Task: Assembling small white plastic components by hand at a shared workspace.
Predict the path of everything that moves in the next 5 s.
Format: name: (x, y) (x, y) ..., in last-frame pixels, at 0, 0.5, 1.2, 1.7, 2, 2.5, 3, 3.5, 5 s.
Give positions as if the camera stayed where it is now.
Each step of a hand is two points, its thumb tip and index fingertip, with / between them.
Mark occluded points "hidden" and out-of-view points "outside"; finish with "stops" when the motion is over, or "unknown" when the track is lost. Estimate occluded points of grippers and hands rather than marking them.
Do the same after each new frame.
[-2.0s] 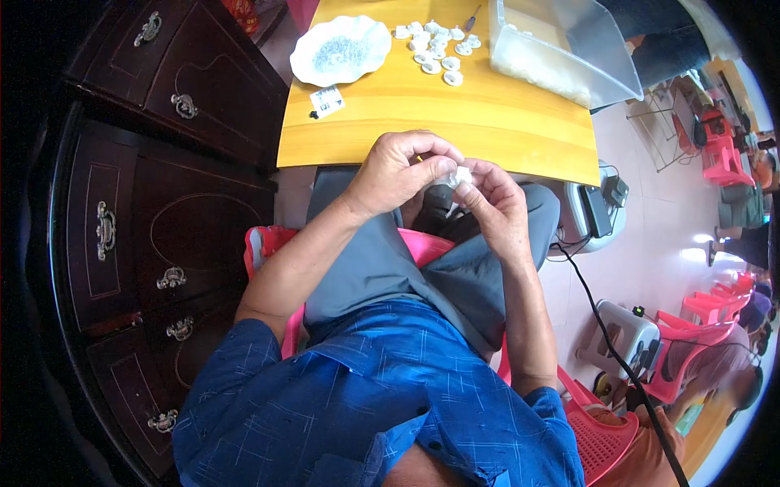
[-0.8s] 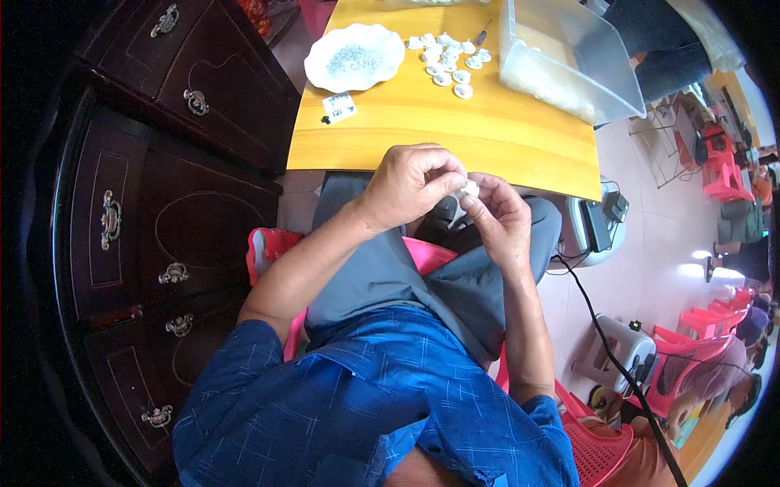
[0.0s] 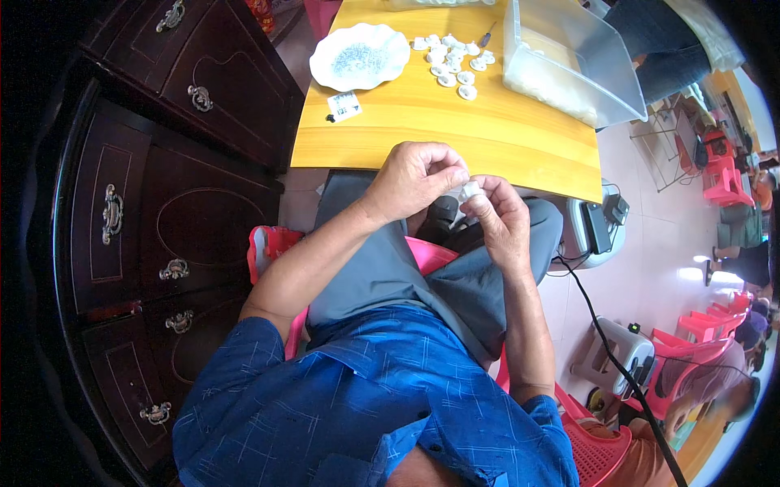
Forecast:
handful of white plastic parts: (451, 74) (451, 74) (451, 74) (451, 74) (460, 83) (456, 104) (454, 104) (454, 108) (528, 67)
left hand: (461, 174)/(461, 177) (466, 180)/(467, 182) (468, 176)/(467, 178) (459, 103)/(454, 81) (473, 107)/(477, 62) (474, 117)/(471, 98) (469, 115)/(461, 99) (466, 115)/(459, 100) (457, 65)/(449, 27)
right hand: (472, 195)/(470, 183) (474, 195)/(471, 183) (475, 188)/(470, 179) (493, 124)/(506, 102) (485, 84)/(488, 70) (504, 105)/(502, 98) (506, 108)/(500, 103) (503, 109)/(495, 108) (469, 65)/(481, 48)

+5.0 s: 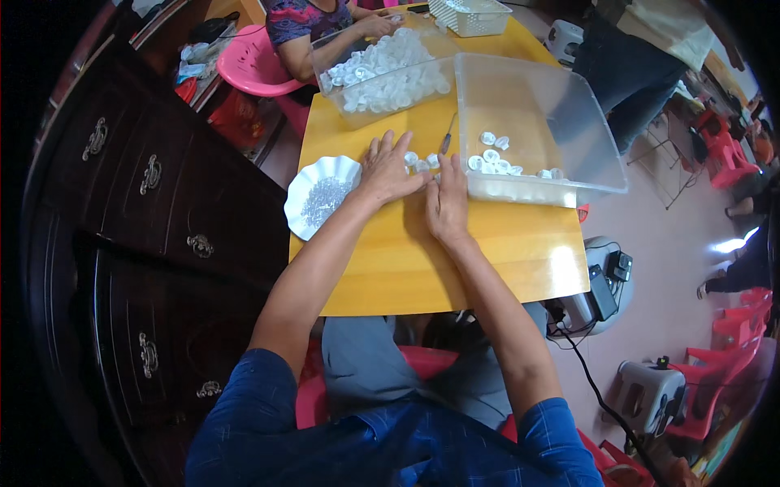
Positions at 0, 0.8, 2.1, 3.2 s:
handful of white plastic parts: (414, 162) (431, 186) (422, 180) (405, 100)
left hand: (423, 177)/(408, 134) (435, 190)/(433, 178) (433, 181)/(424, 170) (420, 111)/(411, 87)
right hand: (431, 182)/(441, 156) (427, 192)/(440, 169) (450, 228)/(451, 216) (452, 230)/(452, 220)

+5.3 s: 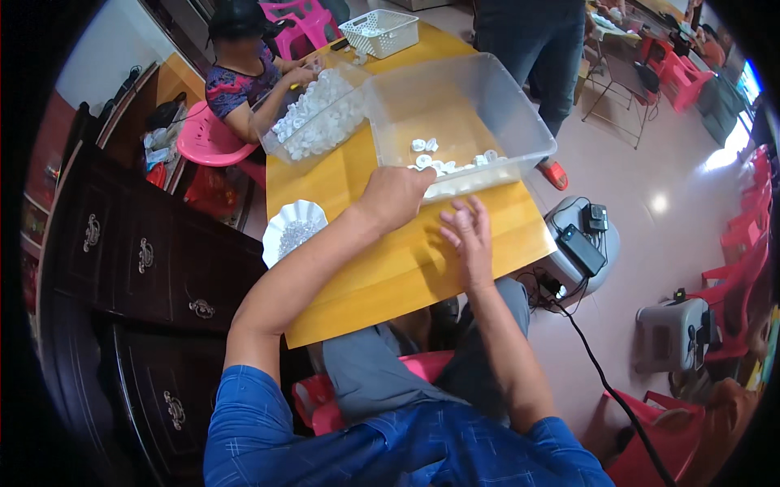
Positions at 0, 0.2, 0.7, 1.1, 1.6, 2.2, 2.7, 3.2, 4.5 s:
large clear plastic bin: (457, 128) (458, 125) (453, 142) (446, 142) (435, 129) (448, 135) (442, 127) (448, 123) (445, 134)
bunch of white plastic parts: hidden (444, 181) (453, 180) (474, 188) (504, 163) (501, 173) (462, 141) (365, 168) (377, 251)
left hand: (421, 190)/(422, 186) (427, 222)/(428, 217) (454, 194)/(427, 152) (482, 208)/(452, 167) (517, 189)/(491, 153) (511, 188)/(500, 159) (480, 152)/(472, 136) (383, 150)/(382, 133) (381, 278)/(358, 239)
right hand: (458, 212)/(465, 196) (499, 200)/(497, 193) (476, 224)/(490, 210) (465, 225)/(479, 204) (460, 213)/(467, 194) (470, 207)/(478, 190) (470, 183)/(479, 170) (475, 144)/(487, 147) (411, 245)/(401, 229)

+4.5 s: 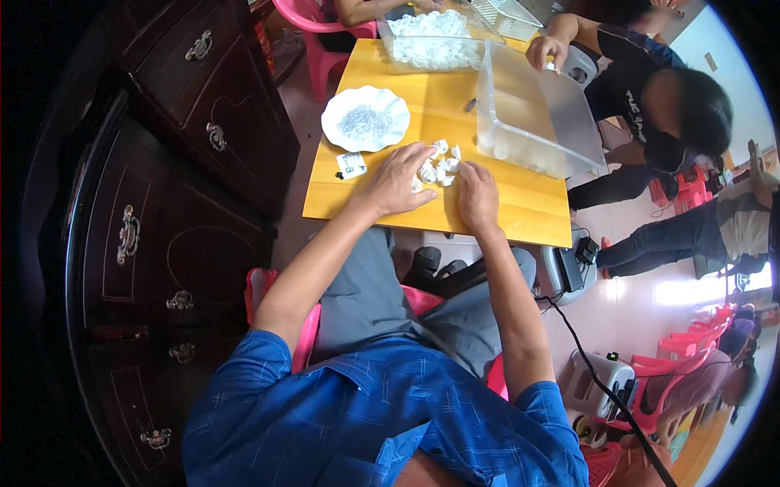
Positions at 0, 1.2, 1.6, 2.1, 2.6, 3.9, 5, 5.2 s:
small round white plastic part: hidden (556, 70) (556, 70) (540, 63) (542, 132) (524, 152) (526, 120) (527, 122)
left hand: (432, 191)/(432, 147) (511, 82)/(514, 65) (546, 81)/(553, 70) (535, 62)/(534, 60) (539, 119)/(534, 119) (518, 141)/(524, 139) (516, 120)/(523, 119) (520, 123)/(525, 121)
right hand: (463, 179)/(462, 161) (471, 198)/(476, 190) (469, 198)/(477, 189) (471, 197)/(481, 186) (536, 164)/(531, 153) (520, 153)/(519, 144) (526, 128)/(516, 116) (529, 129)/(520, 119)

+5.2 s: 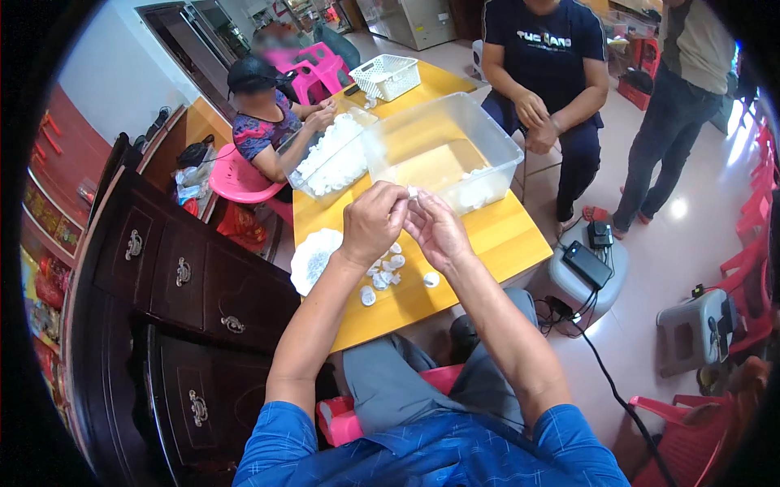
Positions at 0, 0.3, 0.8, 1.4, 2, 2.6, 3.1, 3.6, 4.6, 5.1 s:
small round white plastic part: hidden hidden hidden hidden hidden hidden (463, 172) (398, 160) hidden hidden
small round white plastic part: (431, 280) (431, 280) (431, 280) (431, 280) (431, 280) (431, 280) (431, 280) (431, 280) (436, 262) (376, 258)
left hand: (403, 201)/(403, 197) (406, 203)/(405, 198) (395, 201)/(408, 188) (389, 202)/(404, 192) (398, 189)/(402, 183) (462, 194)/(472, 185) (460, 179)/(468, 173) (400, 167)/(402, 153) (308, 158)/(307, 147) (362, 262)/(363, 249)
right hand: (423, 194)/(413, 190) (426, 194)/(418, 192) (427, 198)/(414, 193) (425, 206)/(416, 200) (461, 238)/(455, 227) (458, 258)/(453, 252) (458, 259)/(454, 253) (459, 258)/(457, 249) (435, 272)/(438, 260) (384, 263)/(382, 249)

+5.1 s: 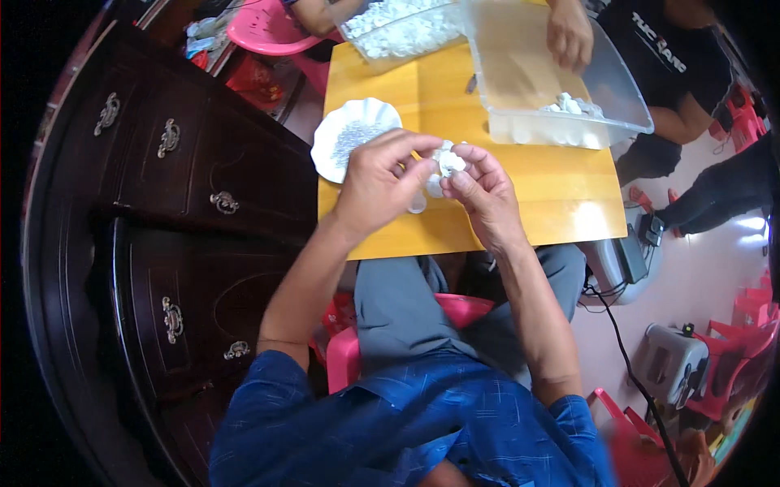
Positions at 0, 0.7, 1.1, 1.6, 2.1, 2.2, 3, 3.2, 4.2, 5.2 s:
small round white plastic part: (450, 163) (491, 180) (454, 161) (400, 110) (372, 100) (372, 98) (359, 105) (362, 100) (369, 94) (381, 126)
left hand: (429, 163)/(436, 146) (367, 152)/(366, 144) (368, 148)/(366, 150) (362, 143)/(359, 144) (342, 130)/(340, 128) (339, 127)/(337, 123) (347, 98)/(351, 105) (348, 93)/(352, 102) (348, 91)/(352, 91) (367, 121)/(370, 117)
right hand: (457, 173)/(456, 151) (500, 177)/(487, 162) (465, 161)/(455, 144) (396, 105)/(390, 95) (377, 105)/(371, 99) (375, 105)/(370, 101) (371, 104)/(364, 97) (375, 103)/(368, 98) (377, 95)/(375, 100) (384, 129)/(383, 136)

